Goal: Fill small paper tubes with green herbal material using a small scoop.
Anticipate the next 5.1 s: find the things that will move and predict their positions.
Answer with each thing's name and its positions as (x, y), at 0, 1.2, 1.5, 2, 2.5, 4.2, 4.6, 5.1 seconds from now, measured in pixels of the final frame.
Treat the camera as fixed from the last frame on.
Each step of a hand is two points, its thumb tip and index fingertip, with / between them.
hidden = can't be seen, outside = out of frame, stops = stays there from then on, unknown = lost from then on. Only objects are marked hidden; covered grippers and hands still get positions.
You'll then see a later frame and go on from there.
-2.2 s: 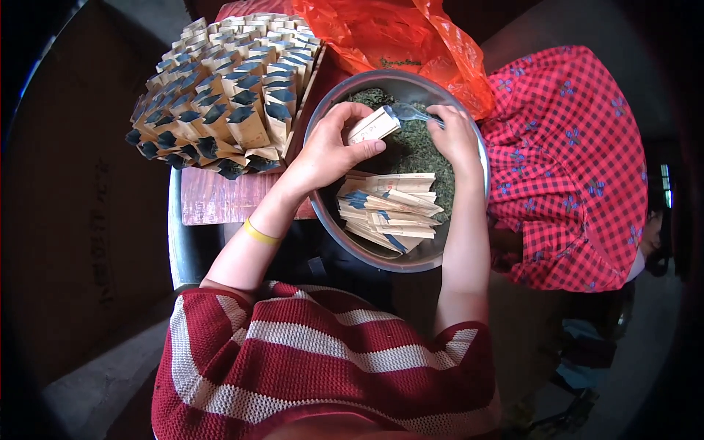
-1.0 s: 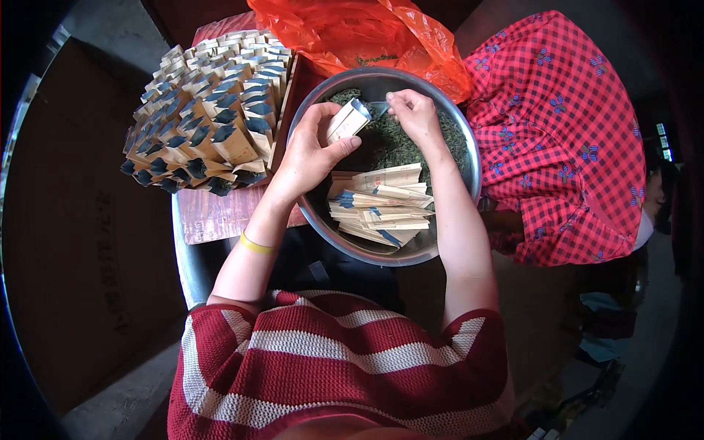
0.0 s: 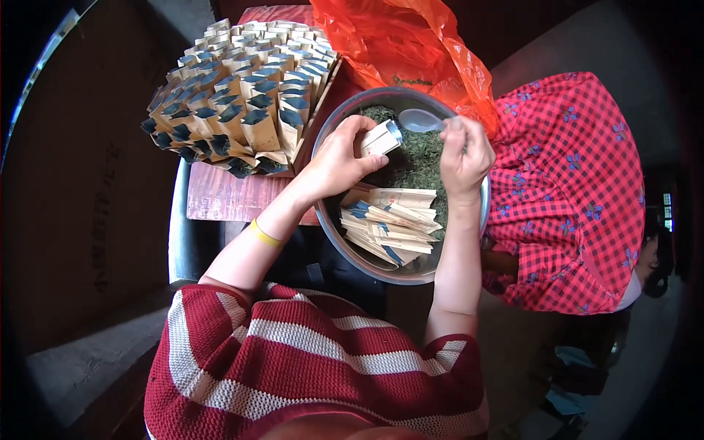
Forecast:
small clear plastic scoop: (420, 121) (413, 121) (418, 150) (433, 123) (410, 128) (365, 155) (365, 155) hidden
small kraft paper tube: (380, 140) (378, 140) (380, 138) (381, 140) (380, 145) (282, 132) (263, 140) (263, 140)
small kraft paper tube: (406, 197) (406, 197) (406, 197) (406, 197) (406, 197) hidden (409, 175) (408, 137)
left hand: (384, 160)/(372, 131) (383, 158)/(373, 125) (384, 160)/(374, 129) (384, 159)/(373, 127) (384, 160)/(377, 130) (400, 187)/(413, 163) (392, 163)/(389, 169) (372, 130)/(380, 140)
right hand: (449, 120)/(448, 121) (449, 122)/(441, 123) (431, 127)/(433, 135) (473, 112)/(452, 119) (443, 127)/(437, 129) (300, 132)/(306, 114) (410, 107)/(401, 106) (451, 114)/(424, 116)

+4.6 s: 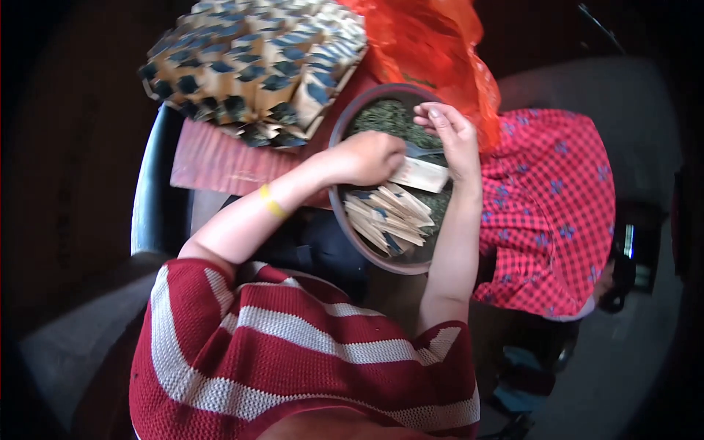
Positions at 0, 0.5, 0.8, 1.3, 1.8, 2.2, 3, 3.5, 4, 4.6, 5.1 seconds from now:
small clear plastic scoop: (418, 151) hidden hidden hidden hidden hidden (422, 157) (443, 132) (432, 132) (434, 132) (472, 139)
small kraft paper tube: (418, 174) (426, 139) (427, 142) (419, 152) (407, 157) (409, 161) (402, 138) (399, 130) (401, 134) (401, 137) (405, 140)
left hand: (402, 160)/(395, 163) (392, 124)/(396, 135) (393, 126)/(397, 137) (410, 169)/(423, 124) (398, 172)/(407, 138) (399, 173)/(411, 142) (401, 152)/(397, 119) (401, 145)/(393, 112) (401, 148)/(395, 116) (401, 153)/(393, 120) (403, 156)/(400, 120)
right hand: (431, 111)/(420, 108) (467, 127)/(439, 122) (467, 135)/(433, 131) (420, 149)/(409, 149) (412, 156)/(403, 152) (412, 163)/(397, 157) (421, 156)/(427, 151) (433, 144)/(432, 145) (424, 135)/(431, 133) (427, 120)/(425, 121) (468, 121)/(450, 124)

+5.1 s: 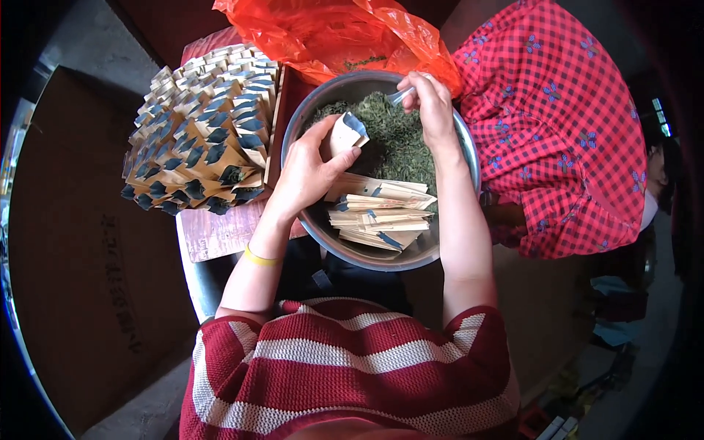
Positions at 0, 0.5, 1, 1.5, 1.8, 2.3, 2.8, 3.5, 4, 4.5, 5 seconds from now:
small clear plastic scoop: (395, 99) (354, 125) (378, 114) (397, 101) (351, 123) (385, 111) (396, 98) (388, 106) hidden hidden hidden
small kraft paper tube: (345, 135) (344, 138) (337, 133) (342, 133) (340, 135) (339, 134) (340, 133) (341, 136) (341, 137) (351, 138) (357, 151)
left hand: (356, 150)/(339, 116) (355, 152)/(339, 120) (347, 146)/(331, 114) (353, 150)/(338, 113) (353, 149)/(336, 113) (350, 149)/(335, 114) (352, 148)/(335, 109) (353, 149)/(340, 112) (357, 149)/(330, 99) (356, 150)/(360, 143) (350, 148)/(354, 151)
right hand: (412, 74)/(398, 87) (363, 111)/(371, 114) (386, 96)/(391, 102) (416, 73)/(403, 85) (358, 111)/(362, 111) (393, 89)/(397, 92) (414, 75)/(402, 86) (399, 86)/(401, 89) (367, 136)/(365, 129) (373, 138)/(374, 123) (364, 154)/(364, 139)

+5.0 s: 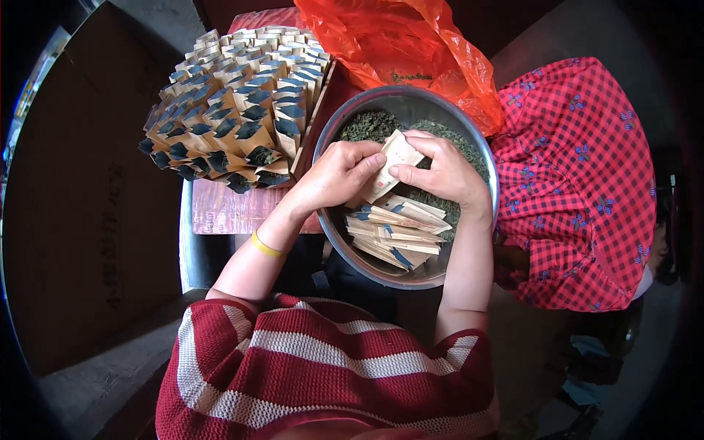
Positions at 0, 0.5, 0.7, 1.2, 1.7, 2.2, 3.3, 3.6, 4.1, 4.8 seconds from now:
small kraft paper tube: (391, 165) (398, 151) (395, 154) (414, 121) (280, 146) (269, 148) stops
small kraft paper tube: (380, 200) (380, 200) (380, 200) (380, 200) (389, 194) (398, 187) (374, 136) (382, 146) (382, 153) (386, 145)
left hand: (383, 159)/(385, 163) (385, 149)/(390, 150) (380, 150)/(384, 152) (386, 146)/(387, 128) (399, 188)/(414, 171) (383, 177)/(390, 173) (389, 157)/(370, 118) (390, 169)/(380, 122) (389, 172)/(381, 126) (386, 164)/(385, 125)
right hand: (395, 169)/(397, 154) (397, 147)/(404, 142) (404, 142)/(414, 142) (435, 120)/(437, 111) (288, 140)/(296, 126) (397, 126)/(390, 126) (397, 118)/(392, 129) (391, 140)/(388, 154) (393, 149)/(392, 157) (426, 134)/(427, 141)

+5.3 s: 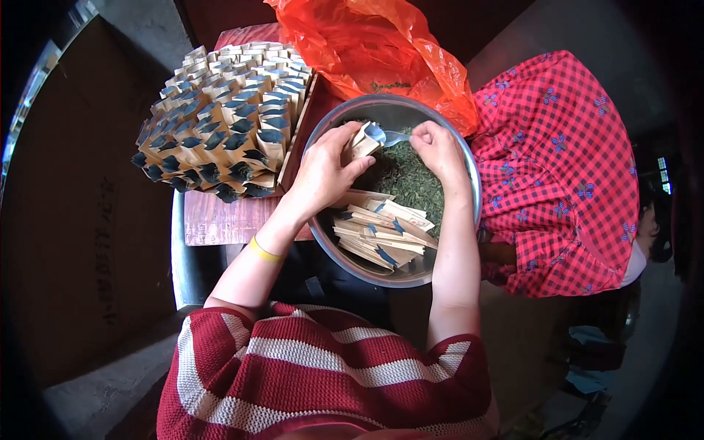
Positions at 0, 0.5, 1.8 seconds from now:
right hand: (412, 139)/(416, 136) (405, 122)/(406, 121) (412, 117)/(417, 117)

